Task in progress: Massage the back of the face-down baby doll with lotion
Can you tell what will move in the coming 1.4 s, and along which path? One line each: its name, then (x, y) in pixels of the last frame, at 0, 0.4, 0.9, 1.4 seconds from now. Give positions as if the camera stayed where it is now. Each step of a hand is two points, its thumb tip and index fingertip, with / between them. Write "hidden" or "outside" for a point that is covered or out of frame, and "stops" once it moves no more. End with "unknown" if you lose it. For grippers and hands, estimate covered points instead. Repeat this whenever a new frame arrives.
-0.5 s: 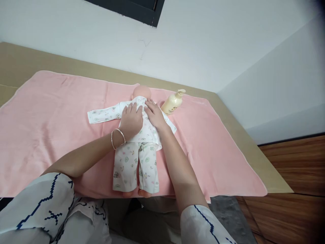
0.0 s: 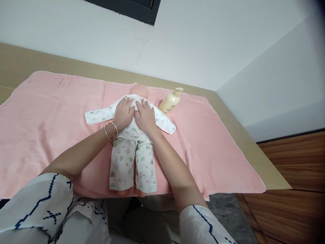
right hand: (136, 111)/(135, 101) (147, 105)/(147, 95) (139, 108)/(138, 100) (143, 104)/(142, 96)

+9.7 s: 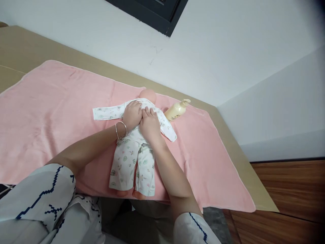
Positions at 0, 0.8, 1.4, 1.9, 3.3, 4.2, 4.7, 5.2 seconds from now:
left hand: (140, 108)/(143, 106) (145, 116)/(146, 113) (145, 116)/(144, 115) (144, 114)/(144, 113) (143, 111)/(145, 106) (143, 111)/(143, 105) (142, 109)/(142, 104) (143, 112)/(143, 111)

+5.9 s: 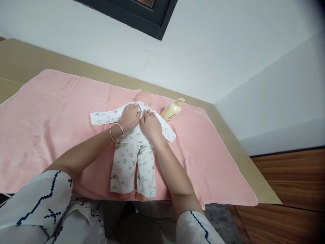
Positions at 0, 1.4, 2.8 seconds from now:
left hand: (139, 112)/(140, 108) (138, 113)/(139, 107) (154, 102)/(161, 105)
right hand: (144, 116)/(142, 111) (143, 114)/(142, 107) (165, 106)/(167, 96)

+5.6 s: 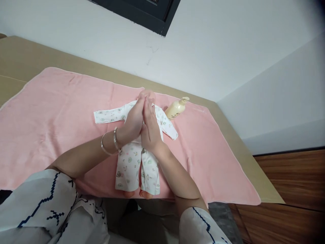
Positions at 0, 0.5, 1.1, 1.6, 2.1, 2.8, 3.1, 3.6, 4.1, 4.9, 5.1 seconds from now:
left hand: (143, 94)/(154, 91) (141, 106)/(143, 104) (138, 106)/(142, 105) (142, 109)/(143, 105) (144, 112)/(144, 105) (145, 115)/(147, 107) (141, 110)/(142, 104) (144, 113)/(144, 108) (146, 116)/(146, 108) (141, 112)/(142, 105) (142, 111)/(143, 105)
right hand: (138, 121)/(141, 99) (146, 112)/(145, 105) (145, 115)/(148, 107) (146, 116)/(152, 109) (147, 112)/(150, 105) (147, 111)/(149, 105) (144, 116)/(147, 107) (149, 113)/(148, 105) (148, 111)/(151, 104) (153, 112)/(149, 108) (158, 110)/(156, 100)

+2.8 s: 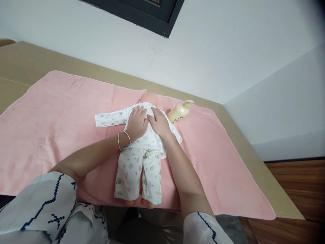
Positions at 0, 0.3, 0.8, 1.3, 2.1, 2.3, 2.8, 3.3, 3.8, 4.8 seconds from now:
left hand: (146, 118)/(148, 111) (143, 113)/(144, 107) (146, 116)/(146, 112) (147, 120)/(147, 111) (143, 116)/(144, 108) (143, 114)/(144, 108) (143, 113)/(142, 105) (143, 113)/(144, 108) (143, 109)/(145, 104) (178, 90)/(183, 95)
right hand: (148, 115)/(151, 108) (146, 119)/(149, 111) (151, 116)/(150, 108) (150, 115)/(153, 107) (155, 115)/(151, 111) (160, 114)/(158, 103) (149, 116)/(150, 104) (148, 117)/(146, 109) (177, 108)/(174, 96) (185, 103)/(183, 97)

